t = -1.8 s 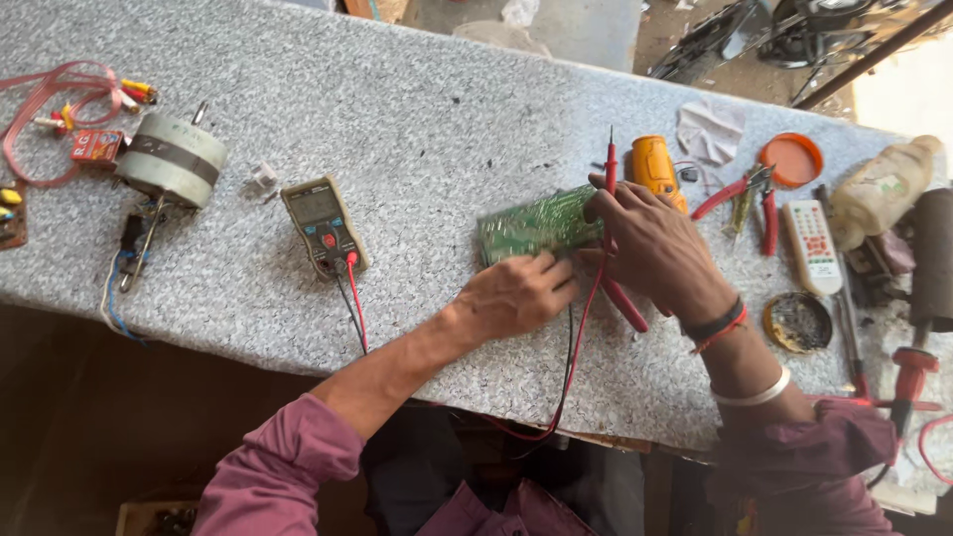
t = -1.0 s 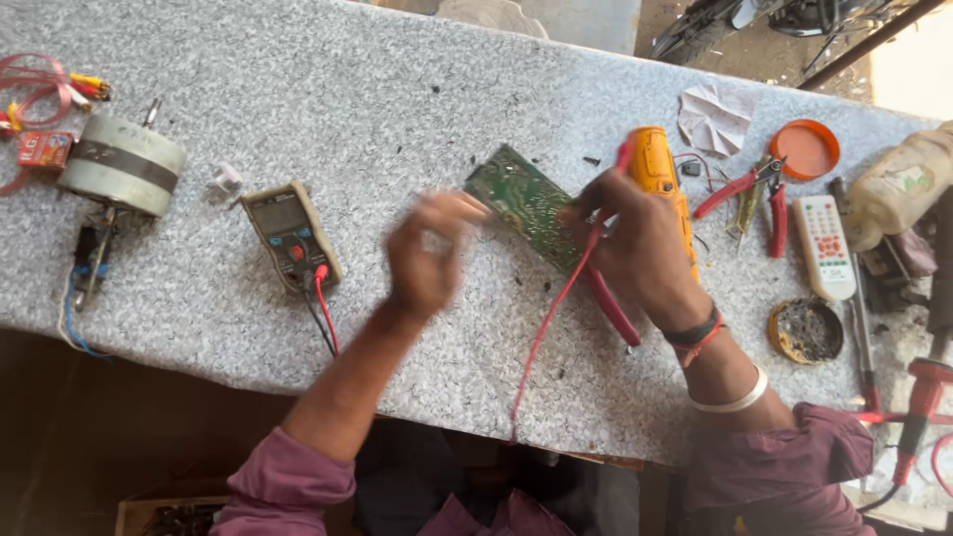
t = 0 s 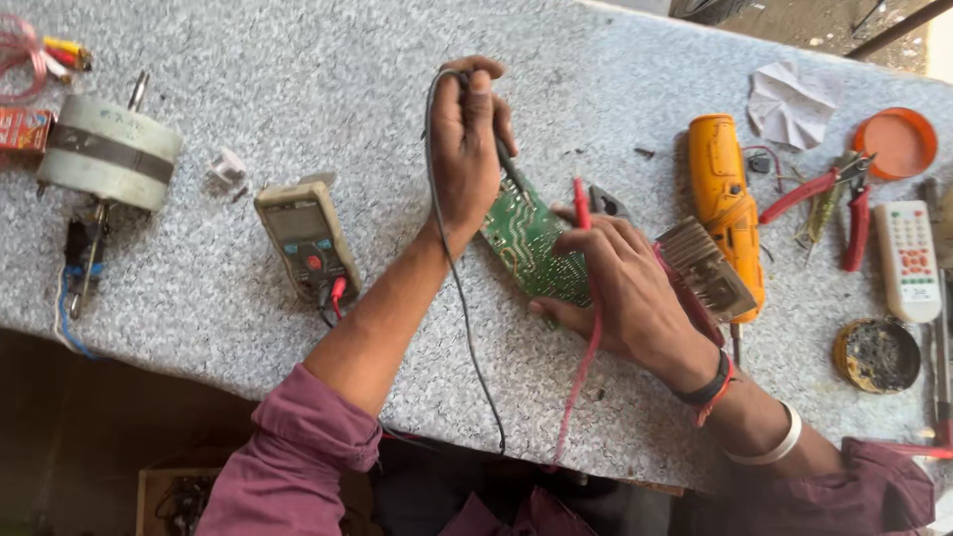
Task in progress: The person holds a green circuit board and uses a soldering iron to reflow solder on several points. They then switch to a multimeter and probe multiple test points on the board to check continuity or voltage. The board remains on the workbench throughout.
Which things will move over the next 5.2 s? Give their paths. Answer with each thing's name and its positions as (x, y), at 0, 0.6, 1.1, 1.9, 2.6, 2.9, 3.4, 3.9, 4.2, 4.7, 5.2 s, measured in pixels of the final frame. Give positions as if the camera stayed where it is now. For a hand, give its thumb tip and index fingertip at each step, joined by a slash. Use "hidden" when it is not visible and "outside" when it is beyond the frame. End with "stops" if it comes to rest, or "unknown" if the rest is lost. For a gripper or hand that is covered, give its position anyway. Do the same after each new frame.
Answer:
green circuit board: (539, 244) (585, 247) (583, 260) stops
red multimeter probe: (582, 213) (653, 200) (674, 229) (698, 238) (688, 240) (692, 241) (684, 243) stops
black multimeter probe: (502, 153) (530, 163) (561, 166) (571, 166) (576, 167) (575, 164) (581, 164) (575, 166) (572, 165) (572, 168) (591, 169)
left hand: (478, 79)/(500, 78) (515, 111)/(528, 82) (585, 161)/(555, 83) (590, 160)/(583, 152) (603, 190)/(581, 155) (603, 188)/(580, 154) (608, 192)/(583, 157) (604, 185)/(584, 165) (603, 184)/(580, 164) (602, 185)/(585, 164) (620, 195)/(582, 117)
right hand: (544, 301)/(564, 242) (623, 287)/(630, 230) (640, 202)/(629, 191) (650, 239)/(629, 244) (648, 241)/(623, 247) (647, 242)/(622, 247) (641, 245)/(624, 247) (640, 253)/(623, 252) stops

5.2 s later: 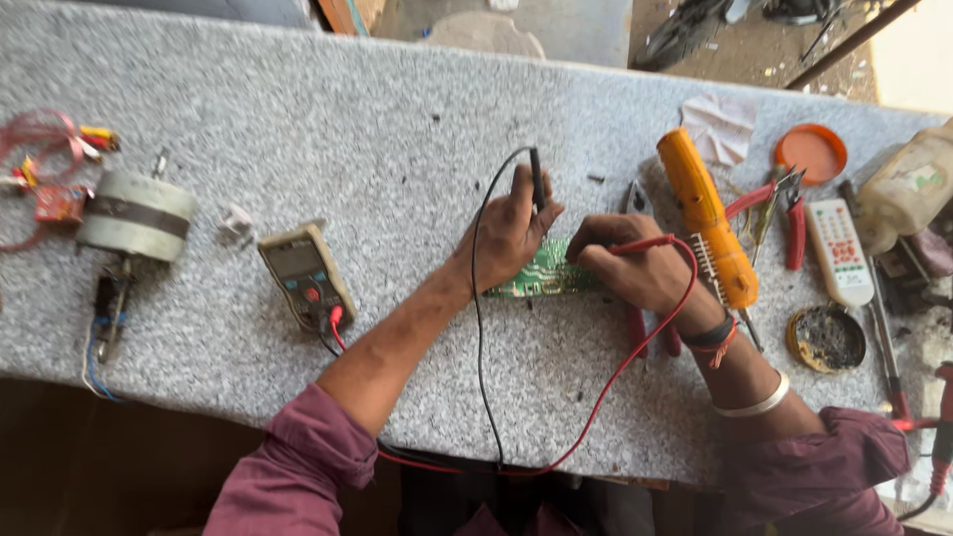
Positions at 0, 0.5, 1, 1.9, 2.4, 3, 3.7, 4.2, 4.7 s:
black multimeter probe: (538, 188) (537, 186) (539, 187) (563, 180) stops
left hand: (567, 208)/(522, 146) (566, 206)/(543, 159) (562, 205)/(550, 186) (581, 205)/(566, 206) stops

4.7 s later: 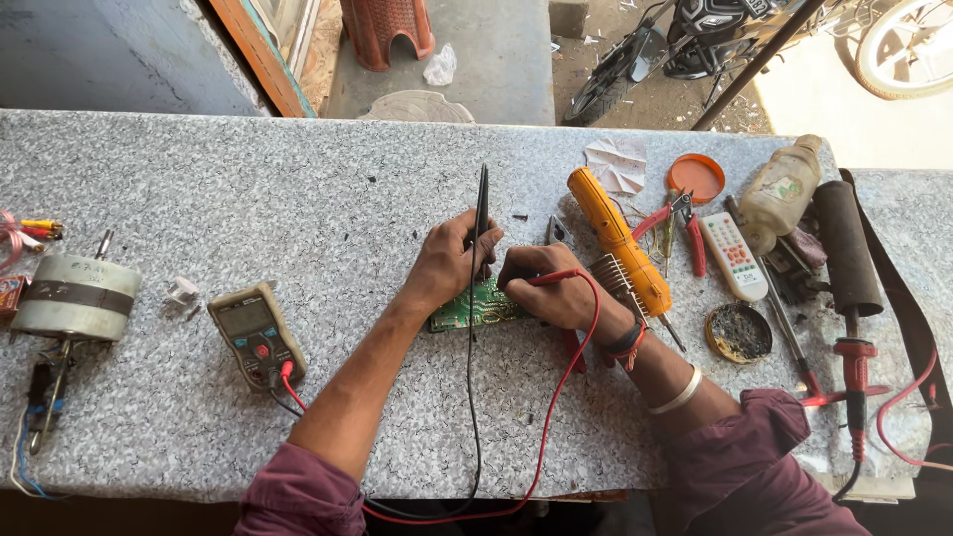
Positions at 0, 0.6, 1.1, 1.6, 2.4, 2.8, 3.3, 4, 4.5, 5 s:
red multimeter probe: (545, 278) (542, 279) (543, 279) (546, 277) (544, 278) (545, 279) (544, 279) (545, 280) (544, 281) (562, 263)

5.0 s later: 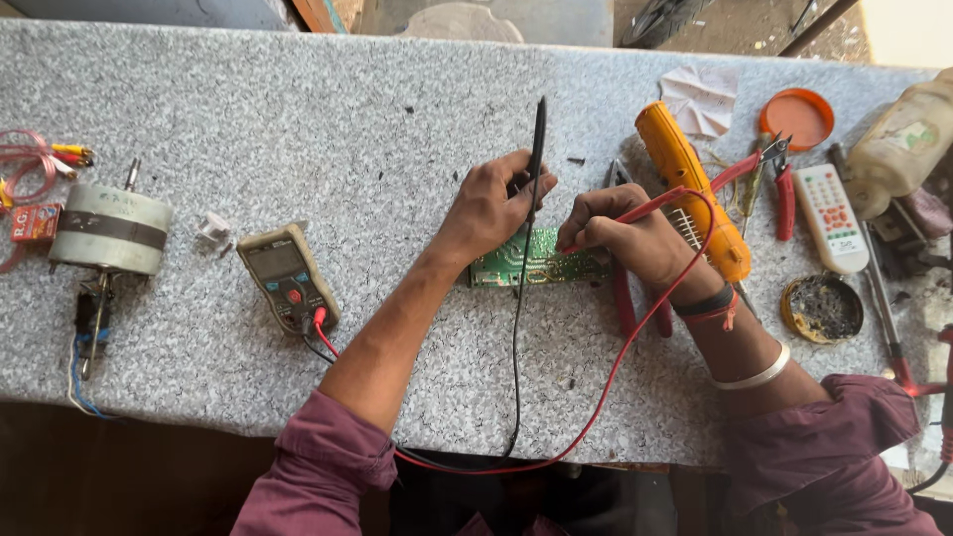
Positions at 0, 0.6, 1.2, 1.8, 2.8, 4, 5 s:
red multimeter probe: (625, 219) (616, 226) (610, 231) (610, 235) (622, 218) stops
right hand: (585, 236)/(572, 245) (578, 243)/(566, 252) (572, 252)/(558, 264) (567, 261)/(554, 270) (585, 227)/(566, 243) stops

